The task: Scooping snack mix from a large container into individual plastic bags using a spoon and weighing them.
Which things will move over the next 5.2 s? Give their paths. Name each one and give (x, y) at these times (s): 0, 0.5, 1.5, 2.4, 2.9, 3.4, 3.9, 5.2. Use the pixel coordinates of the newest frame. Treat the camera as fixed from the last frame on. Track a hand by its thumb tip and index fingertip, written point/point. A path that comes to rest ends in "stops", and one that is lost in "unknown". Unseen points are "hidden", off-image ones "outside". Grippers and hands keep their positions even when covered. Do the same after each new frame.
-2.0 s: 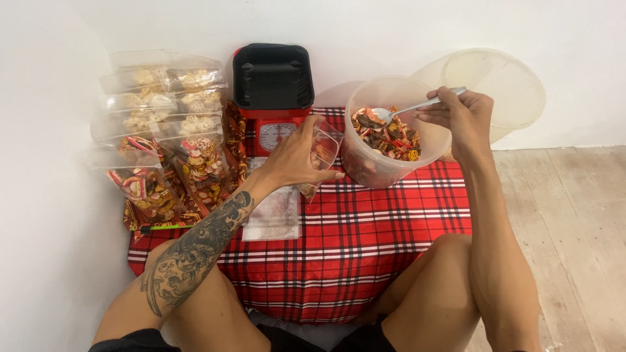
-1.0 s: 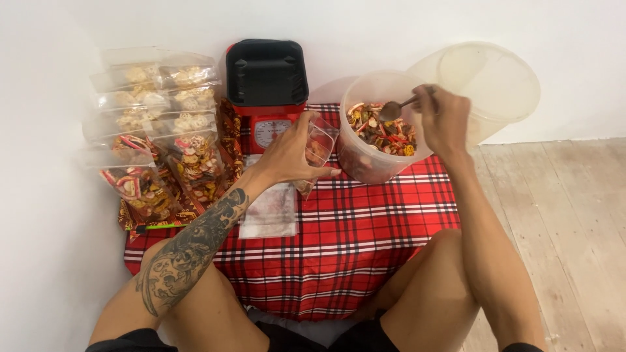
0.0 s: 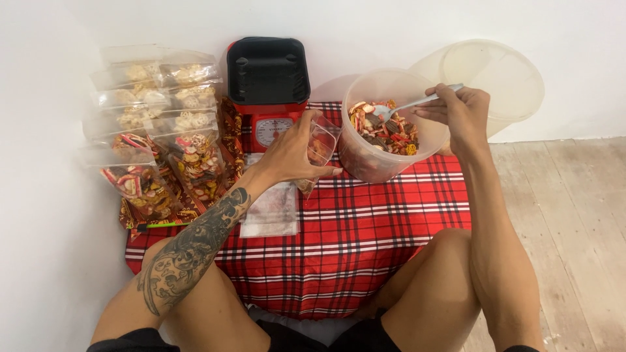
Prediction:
metal spoon: (413, 104) (363, 108) (328, 141) (391, 108) (399, 109) (391, 116) (411, 105) (350, 116)
right hand: (442, 86)/(431, 94) (389, 86)/(377, 93) (332, 137)/(327, 138) (397, 98)/(390, 103) (426, 92)/(415, 98) (403, 100)/(395, 109) (439, 87)/(428, 95) (370, 102)/(361, 107)

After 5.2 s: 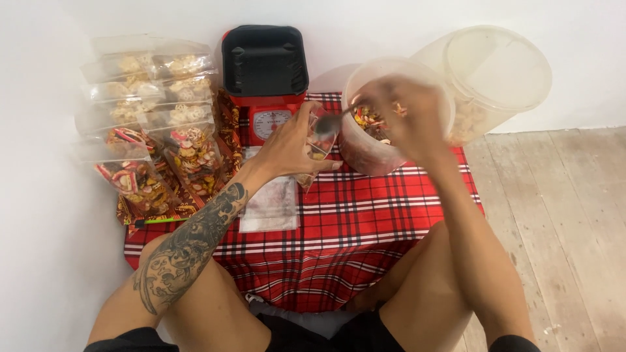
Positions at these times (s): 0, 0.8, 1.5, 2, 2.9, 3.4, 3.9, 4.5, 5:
metal spoon: (348, 109) (395, 105) (409, 92) (343, 110) (369, 90) (409, 103) (397, 95) stops
clear plastic bag of snack mix: (321, 142) (319, 141) (319, 141) (320, 144) (320, 142) (318, 141) (316, 141) (299, 144) (302, 126)
left hand: (340, 166)/(320, 105) (338, 164)/(320, 106) (337, 169)/(318, 103) (341, 166)/(321, 104) (338, 166)/(321, 106) (337, 164)/(319, 104) (330, 162)/(310, 101) (291, 124)/(296, 123) (283, 109)/(289, 110)
right hand: (369, 94)/(360, 99) (414, 85)/(403, 94) (438, 71)/(426, 79) (355, 92)/(349, 99) (403, 66)/(389, 77) (417, 88)/(439, 70) (322, 162)/(336, 150) (320, 128)/(318, 127) (328, 108)/(328, 108)

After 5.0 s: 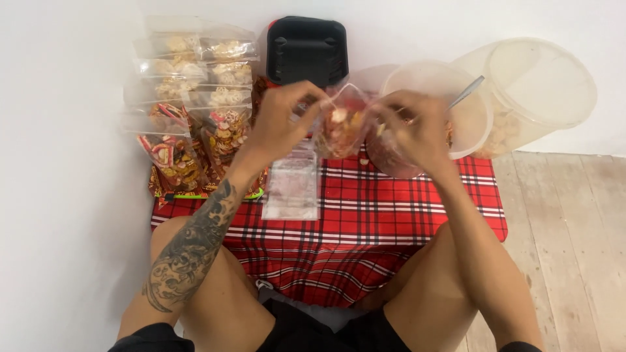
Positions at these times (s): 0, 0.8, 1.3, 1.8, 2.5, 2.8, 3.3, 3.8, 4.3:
clear plastic bag of snack mix: (342, 122) (340, 123) (327, 140) (356, 105) (366, 110) (334, 136) (333, 137) (341, 124) (308, 121)
left hand: (327, 102)/(332, 104) (311, 99)/(313, 96) (300, 104)/(299, 80) (325, 141)/(328, 142) (311, 167)/(313, 166) (311, 116)/(289, 130) (296, 113)/(276, 128) (338, 166)/(308, 97) (315, 134)/(296, 76)
right hand: (371, 106)/(371, 106) (379, 103)/(370, 107) (359, 133)/(352, 131) (417, 85)/(412, 87) (414, 91)/(410, 91) (372, 128)/(371, 132) (361, 131)/(360, 130) (364, 114)/(364, 118) (355, 134)/(354, 140)

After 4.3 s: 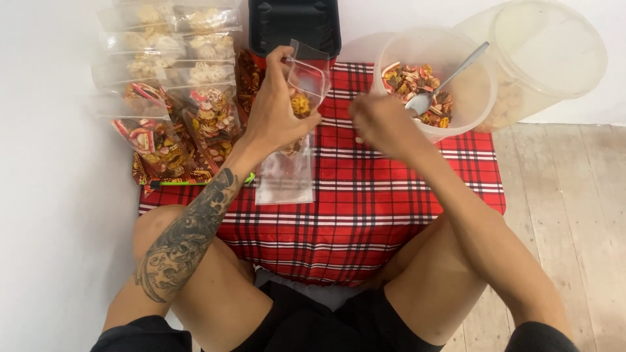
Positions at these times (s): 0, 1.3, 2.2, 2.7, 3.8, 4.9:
clear plastic bag of snack mix: (303, 98) (312, 103) (330, 108) (338, 92) (351, 98) (369, 87)
left hand: (311, 111)/(289, 48) (319, 118)/(296, 52) (321, 79)/(322, 80) (369, 129)/(318, 46) (342, 141)/(344, 66) (352, 130)/(368, 53)
right hand: (354, 111)/(353, 117) (416, 59)/(414, 60) (352, 92)/(355, 94) (359, 94)/(354, 94) (446, 65)/(456, 61) (448, 69)/(442, 74)

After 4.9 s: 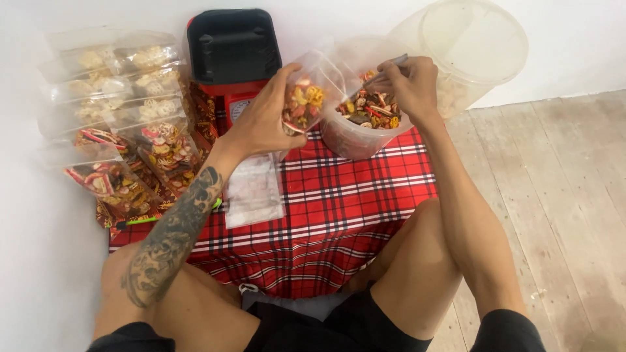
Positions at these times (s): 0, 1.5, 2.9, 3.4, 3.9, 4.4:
metal spoon: (379, 74) (398, 50) (395, 55) (403, 47) (374, 82) (385, 73)
clear plastic bag of snack mix: (309, 96) (292, 108) (296, 112) stops
left hand: (302, 139)/(300, 65) (288, 148)/(275, 84) (290, 152)/(280, 87) (301, 152)/(285, 87) (297, 152)/(283, 89) (295, 153)/(282, 90)
right hand: (382, 67)/(378, 73) (415, 30)/(410, 29) (414, 38)/(408, 40) (431, 27)/(418, 34) (382, 72)/(374, 81) (410, 56)/(401, 62)

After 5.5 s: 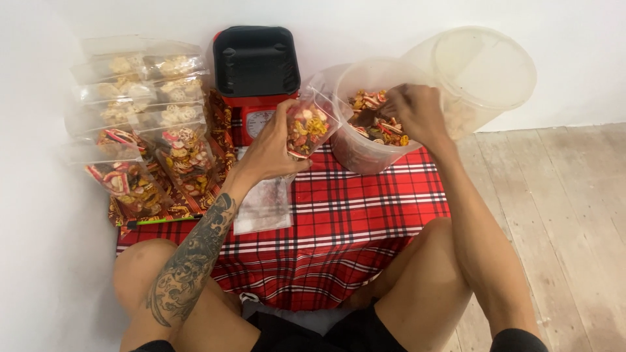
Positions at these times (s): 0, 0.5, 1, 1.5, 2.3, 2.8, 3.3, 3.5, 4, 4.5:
metal spoon: (383, 106) (394, 98) (414, 78) (382, 72) (394, 99) (417, 80) (367, 77) (413, 65) (382, 105) (402, 95)
right hand: (388, 95)/(385, 104) (414, 85)/(404, 92) (433, 68)/(424, 70) (404, 57)/(395, 56) (411, 85)/(402, 92) (438, 68)/(429, 70) (384, 68)/(378, 67) (430, 49)/(422, 51) (399, 90)/(390, 97) (426, 81)/(415, 86)

